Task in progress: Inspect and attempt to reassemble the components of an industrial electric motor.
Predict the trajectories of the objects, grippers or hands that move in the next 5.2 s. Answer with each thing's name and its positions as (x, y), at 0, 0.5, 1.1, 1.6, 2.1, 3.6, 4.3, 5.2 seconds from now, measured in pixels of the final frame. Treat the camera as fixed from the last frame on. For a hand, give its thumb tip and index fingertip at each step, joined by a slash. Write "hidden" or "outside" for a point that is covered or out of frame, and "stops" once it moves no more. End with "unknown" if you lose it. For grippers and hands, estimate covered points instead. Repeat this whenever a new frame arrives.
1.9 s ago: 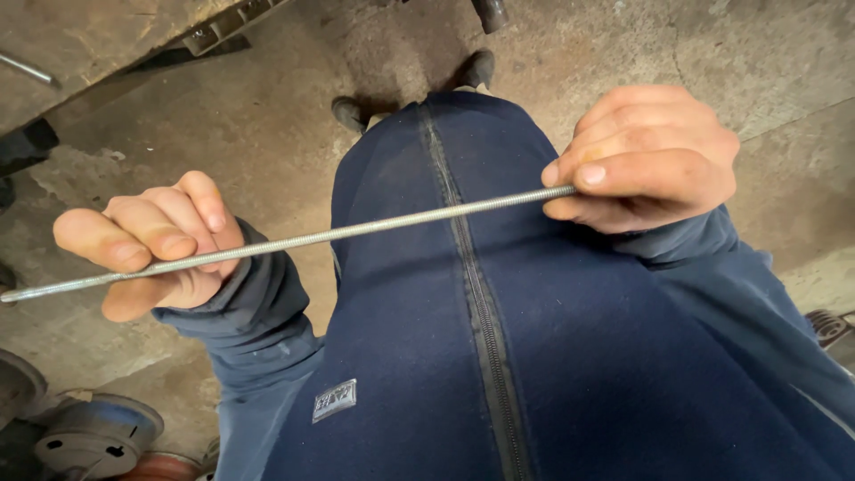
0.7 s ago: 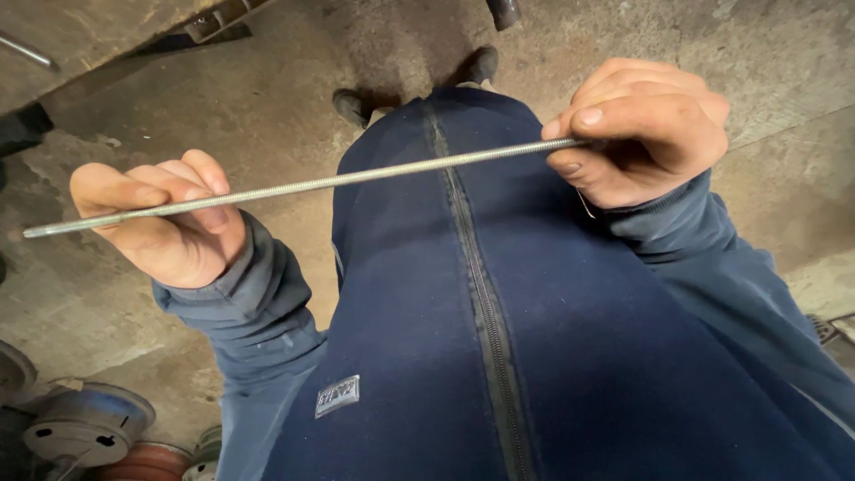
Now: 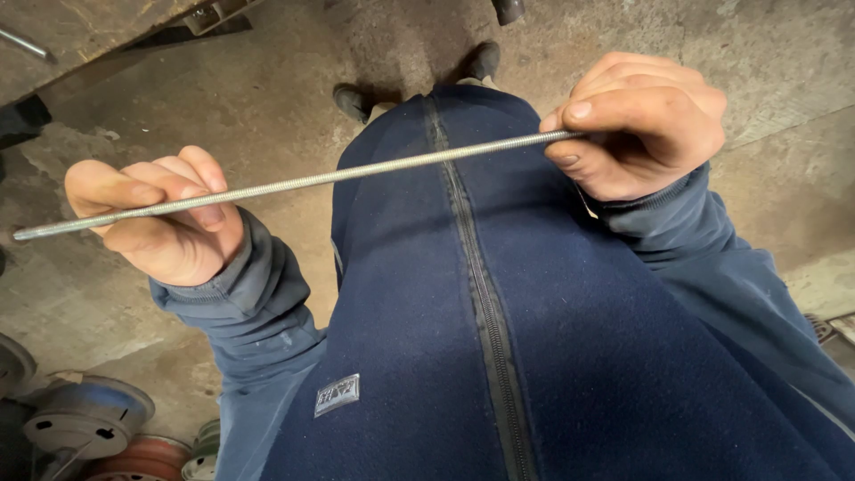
long threaded metal rod: (307, 182) (309, 186) (313, 191) (318, 188) (305, 174) (405, 90) stops
small hex nut: hidden (593, 140) (597, 143) (600, 142) (598, 109) (673, 5) hidden hidden
left hand: (112, 231)/(141, 198) (114, 249)/(150, 201) (119, 257)/(157, 204) (116, 241)/(160, 204) (143, 202)/(170, 189) (275, 155)/(264, 129) (271, 155)/(261, 124) (266, 161)/(256, 126)
right hand: (541, 146)/(580, 109) (542, 156)/(568, 115) (543, 159)/(567, 123) (546, 159)/(570, 124) (558, 131)/(580, 94) (636, 29)/outside (625, 26)/outside (657, 19)/outside

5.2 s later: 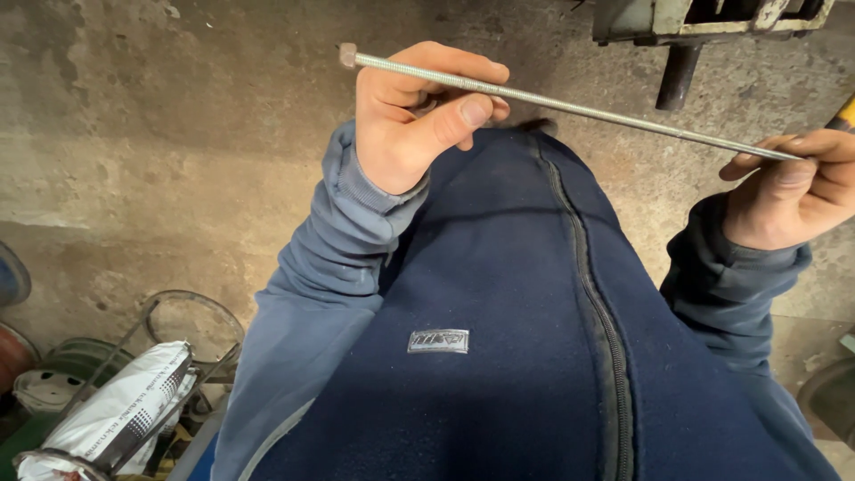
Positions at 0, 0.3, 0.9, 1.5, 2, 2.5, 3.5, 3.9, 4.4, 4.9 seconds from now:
long threaded metal rod: (583, 111) (579, 111) (516, 108) (520, 118) (509, 107) (487, 78) outside outside outside outside
small hex nut: hidden hidden (776, 194) (760, 213) (721, 206) (687, 199) (618, 150) (614, 88) (623, 41) (624, 19)
left hand: (480, 103)/(492, 70) (479, 106)/(491, 73) (398, 83)/(393, 61) (371, 78)/(367, 65) (380, 69)/(376, 59) (387, 31)/(388, 17) unknown
right hand: (799, 164)/(788, 149) (795, 166)/(787, 150) (761, 188)/(763, 173) (714, 206)/(750, 191) (712, 195)/(755, 184) (655, 193)/(684, 179) (600, 154)/(628, 124) (594, 80)/(630, 80) (605, 32)/(641, 47) (611, 14)/(637, 23)

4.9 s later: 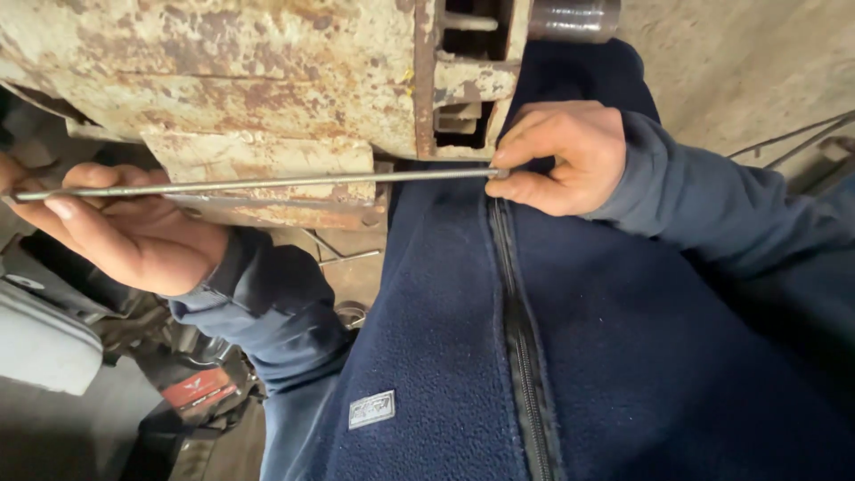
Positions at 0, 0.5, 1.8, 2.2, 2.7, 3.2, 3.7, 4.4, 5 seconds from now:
long threaded metal rod: (256, 183) (266, 184) (261, 191) (260, 190) (253, 191) (251, 199) (247, 203) (280, 207) (288, 203)
left hand: (66, 205)/(17, 174) (55, 205)/outside (62, 211)/outside (59, 207)/outside (49, 215)/outside (38, 221)/outside (9, 227)/outside (25, 231)/outside (89, 238)/(83, 197)
right hand: (494, 189)/(509, 153) (493, 197)/(508, 160) (491, 201)/(501, 174) (488, 198)/(498, 172) (483, 198)/(493, 173) (481, 205)/(488, 181) (477, 209)/(475, 182) (506, 218)/(512, 193) (509, 221)/(517, 189)

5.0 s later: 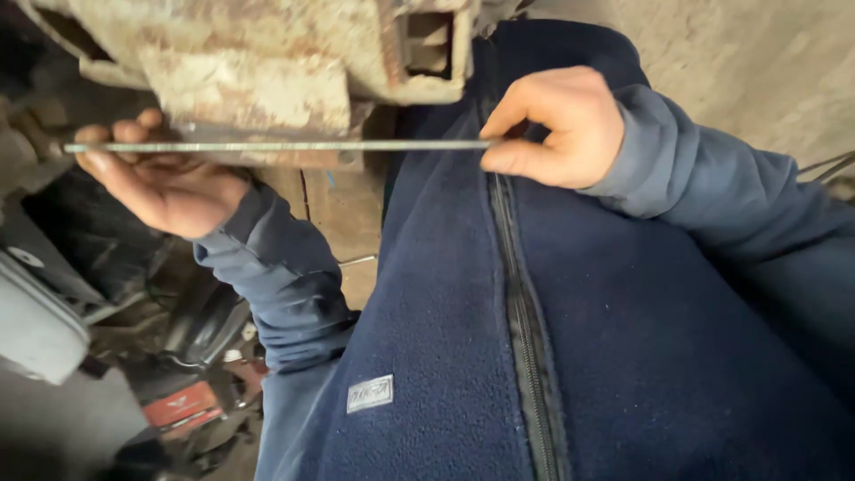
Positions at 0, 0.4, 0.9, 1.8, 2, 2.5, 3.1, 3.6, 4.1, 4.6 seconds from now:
long threaded metal rod: (278, 146) (298, 228) (462, 224) (600, 186) (603, 182) (575, 254) (672, 83) (681, 30) (669, 30) (659, 53)
left hand: (90, 177)/(91, 140) (180, 268)/(189, 241) (385, 279)/(391, 234) (570, 229)/(582, 198) (647, 278)/(640, 206) (547, 267)/(550, 235) (712, 99)/(719, 92) (749, 77)/(757, 70) (736, 71)/(733, 66) (714, 86)/(720, 68)
right hand: (489, 168)/(496, 138) (538, 130)/(541, 149) (731, 114)/(751, 94) outside outside outside outside outside outside outside/(838, 73)

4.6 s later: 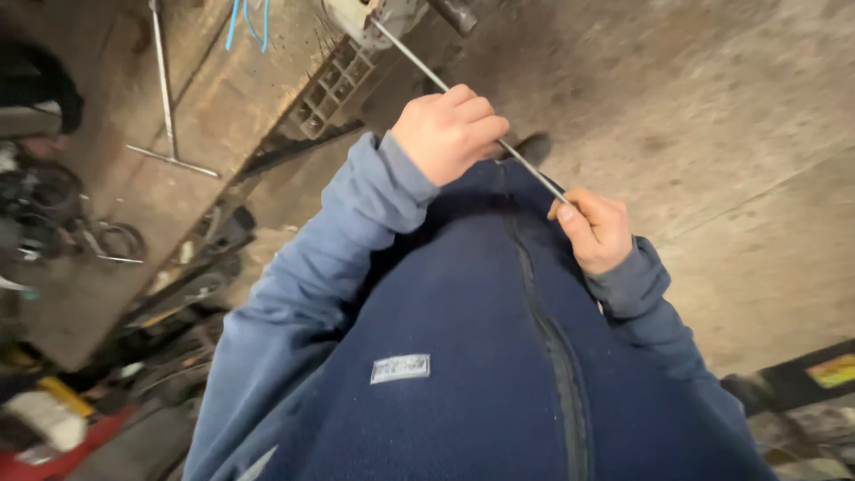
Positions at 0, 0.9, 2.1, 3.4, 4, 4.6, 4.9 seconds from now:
long threaded metal rod: (478, 118) (454, 135) (447, 92) (451, 92) (457, 94) (426, 71) (427, 68)
left hand: (493, 154)/(496, 136) (463, 101)/(490, 89) (450, 143)/(464, 90) (444, 127)/(459, 80) (444, 125)/(458, 77) (423, 94)/(426, 52) (410, 83)/(409, 35)
right hand: (565, 204)/(558, 211) (525, 202)/(529, 202) (469, 29)/(475, 50) (458, 37)/(473, 30) (458, 41)/outside (521, 59)/(497, 80) (524, 153)/(523, 144)

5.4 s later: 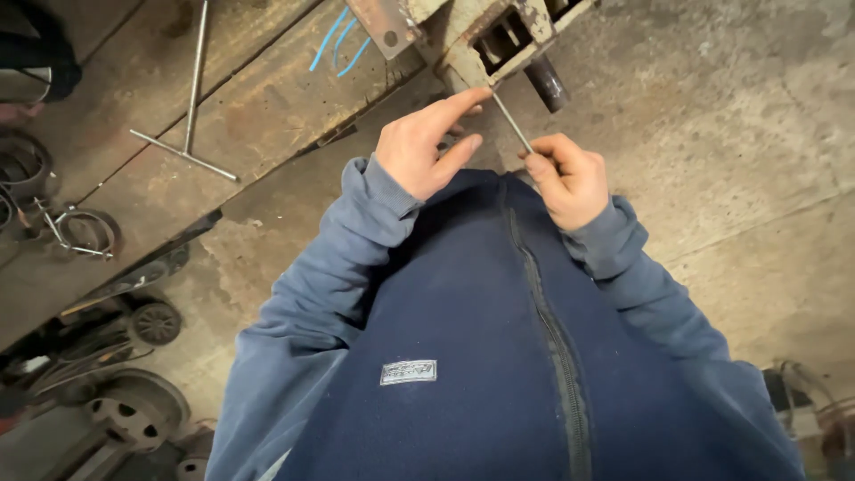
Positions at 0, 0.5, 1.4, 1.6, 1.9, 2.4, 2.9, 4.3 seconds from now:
left hand: (474, 140)/(481, 89) (425, 117)/(424, 68) outside outside outside outside outside (369, 131)/(403, 101)
right hand: (531, 155)/(528, 153) (494, 104)/(503, 103) (481, 106)/(518, 100) (494, 109)/(520, 100) (579, 94)/(560, 96) (537, 106)/(558, 77) (564, 94)/(536, 112) (294, 105)/outside

